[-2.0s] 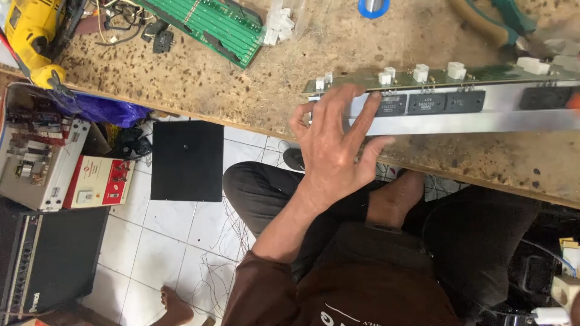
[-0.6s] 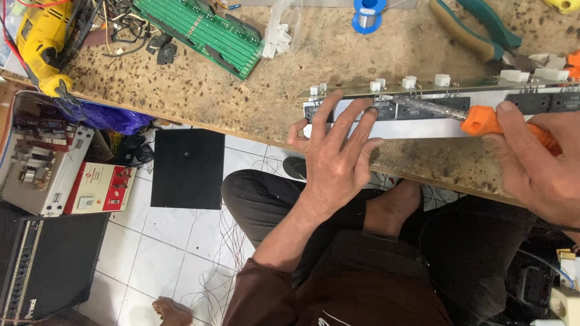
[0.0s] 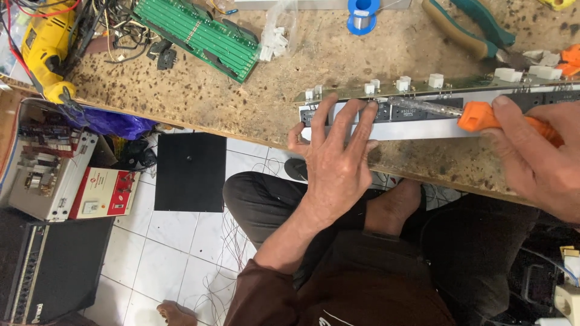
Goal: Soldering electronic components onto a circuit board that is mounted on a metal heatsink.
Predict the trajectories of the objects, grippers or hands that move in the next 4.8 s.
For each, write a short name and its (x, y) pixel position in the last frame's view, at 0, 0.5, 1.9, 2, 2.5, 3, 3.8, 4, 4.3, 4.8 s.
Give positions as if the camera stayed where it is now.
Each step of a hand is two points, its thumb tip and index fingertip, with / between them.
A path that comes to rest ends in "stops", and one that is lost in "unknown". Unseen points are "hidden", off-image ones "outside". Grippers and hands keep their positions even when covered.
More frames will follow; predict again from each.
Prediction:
orange soldering iron: (475, 117) (473, 120) (506, 116) (511, 112) (513, 104) (506, 89) (456, 67) (460, 60) (461, 59) (458, 78)
green circuit board on metal heatsink: (451, 105) (452, 107) (447, 114) (447, 116) (450, 118) (451, 115) (451, 109) stops
left hand: (360, 133)/(373, 106) (353, 144)/(374, 110) (371, 145)/(356, 127) (370, 144)/(357, 129) (372, 150)/(357, 131) (368, 136)/(393, 122) (365, 146)/(361, 148) (301, 223)/(292, 239) (361, 140)/(323, 84) (339, 139)/(329, 98)
right hand: (491, 137)/(498, 102) (489, 138)/(498, 110) (516, 143)/(531, 108) (515, 129)/(504, 104) (498, 118)/(512, 102) (474, 118)/(530, 85) (417, 112)/(482, 63) (420, 109)/(485, 60) (421, 112)/(482, 59) (417, 128)/(475, 76)

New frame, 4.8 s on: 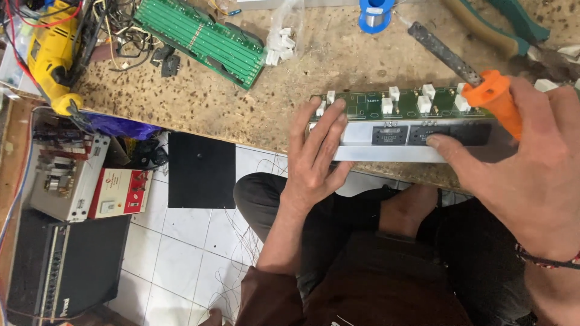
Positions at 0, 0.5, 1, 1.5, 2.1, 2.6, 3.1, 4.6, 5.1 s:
orange soldering iron: (486, 88) (486, 91) (486, 84) (483, 82) (431, 142) (423, 143) (419, 146) (449, 122) (451, 117)
green circuit board on metal heatsink: (476, 125) (471, 129) (465, 130) (463, 132) (452, 141) (457, 139) (452, 143) (458, 136) (468, 130)
left hand: (354, 160)/(342, 116) (354, 156)/(342, 120) (331, 158)/(304, 117) (335, 152)/(295, 114) (333, 156)/(291, 116) (334, 152)/(300, 117) (330, 157)/(297, 119) (329, 151)/(308, 124) (340, 149)/(329, 130)
right hand: (437, 141)/(506, 86) (440, 141)/(503, 87) (437, 138)/(472, 88) (437, 130)/(465, 82) (448, 161)/(452, 129) (439, 155)/(441, 131) (434, 162)/(438, 138) (464, 136)/(473, 112) (469, 129)/(476, 106)

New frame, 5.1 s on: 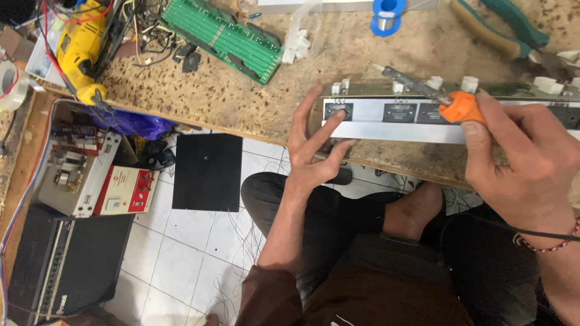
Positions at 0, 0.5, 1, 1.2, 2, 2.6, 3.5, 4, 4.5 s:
orange soldering iron: (457, 107) (462, 105) (495, 131) (505, 139) (499, 136) (499, 138) (526, 133) (531, 125) (520, 125)
green circuit board on metal heatsink: (473, 113) (474, 114) (479, 114) (479, 112) (480, 115) (482, 115) (482, 116) (488, 116) (492, 116)
left hand: (352, 135)/(343, 114) (395, 141)/(386, 105) (394, 142)/(379, 103) (393, 139)/(381, 99) (392, 137)/(381, 101) (390, 135)/(381, 104) (388, 134)/(380, 102) (394, 139)/(382, 103) (410, 139)/(407, 106)

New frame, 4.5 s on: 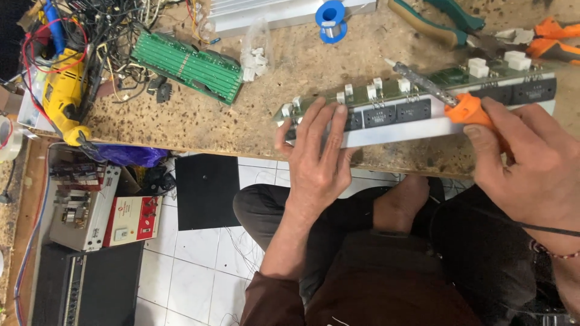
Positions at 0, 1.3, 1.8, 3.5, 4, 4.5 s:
orange soldering iron: (463, 109) (489, 105) (459, 91) hidden hidden hidden
green circuit board on metal heatsink: (419, 107) (419, 110) (417, 111) (410, 116) (418, 114) (421, 104)
left hand: (353, 138)/(342, 109) (379, 149)/(359, 109) (381, 145)/(359, 111) (381, 147)/(350, 113) (384, 143)/(361, 106) (384, 136)/(363, 98)
right hand: (474, 132)/(489, 102) (453, 129)/(502, 139) (423, 115)/(485, 120) unknown

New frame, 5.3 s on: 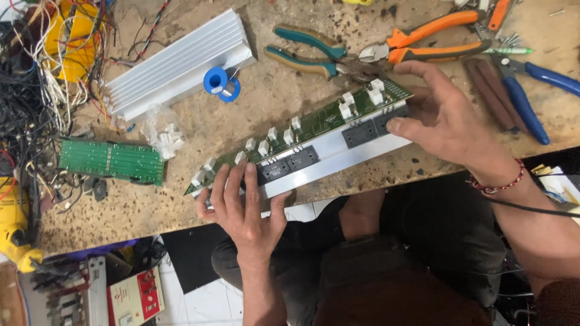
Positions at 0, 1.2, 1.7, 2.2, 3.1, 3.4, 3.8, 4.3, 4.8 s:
green circuit board on metal heatsink: (304, 149) (313, 158) (313, 159) (315, 153) (317, 149) (315, 147) (317, 148) (321, 148) (331, 135)
left hand: (285, 191)/(254, 165) (364, 157)/(372, 115) (364, 157)/(368, 123) (303, 176)/(306, 107) (307, 171)/(305, 132) (306, 170)/(298, 115) (283, 184)/(280, 124) (278, 181)/(276, 133) (267, 192)/(266, 130)
right hand: (390, 123)/(393, 73) (395, 138)/(403, 75) (395, 138)/(403, 85) (398, 128)/(400, 76) (402, 117)/(402, 68) (397, 119)/(398, 71) (402, 113)/(401, 63) (409, 117)/(404, 65) (423, 102)/(412, 91)

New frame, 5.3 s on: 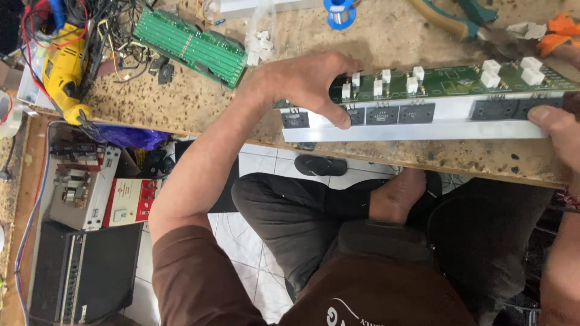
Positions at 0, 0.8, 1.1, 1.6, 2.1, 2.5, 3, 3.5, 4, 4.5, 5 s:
green circuit board on metal heatsink: (423, 104) (414, 103) (410, 99) (409, 109) (409, 102) (411, 95) (411, 92) (415, 95) (418, 91) (409, 100) (408, 99)
left hand: (348, 127)/(360, 66) (344, 121)/(336, 102) (344, 120)/(323, 97) (344, 124)/(345, 105) (364, 137)/(358, 114) (357, 116)/(362, 109) (353, 116)/(360, 103) (286, 115)/(280, 78) (292, 104)/(288, 73) (322, 122)/(268, 93) (351, 131)/(353, 114)
right hand: (532, 108)/(550, 48) (377, 109)/(397, 85) (375, 110)/(387, 80) (363, 117)/(397, 102) (377, 110)/(389, 88) (376, 110)/(382, 77) (387, 104)/(387, 74) (397, 110)/(395, 68) (394, 108)/(391, 67) (383, 117)/(383, 75) (378, 114)/(377, 66)

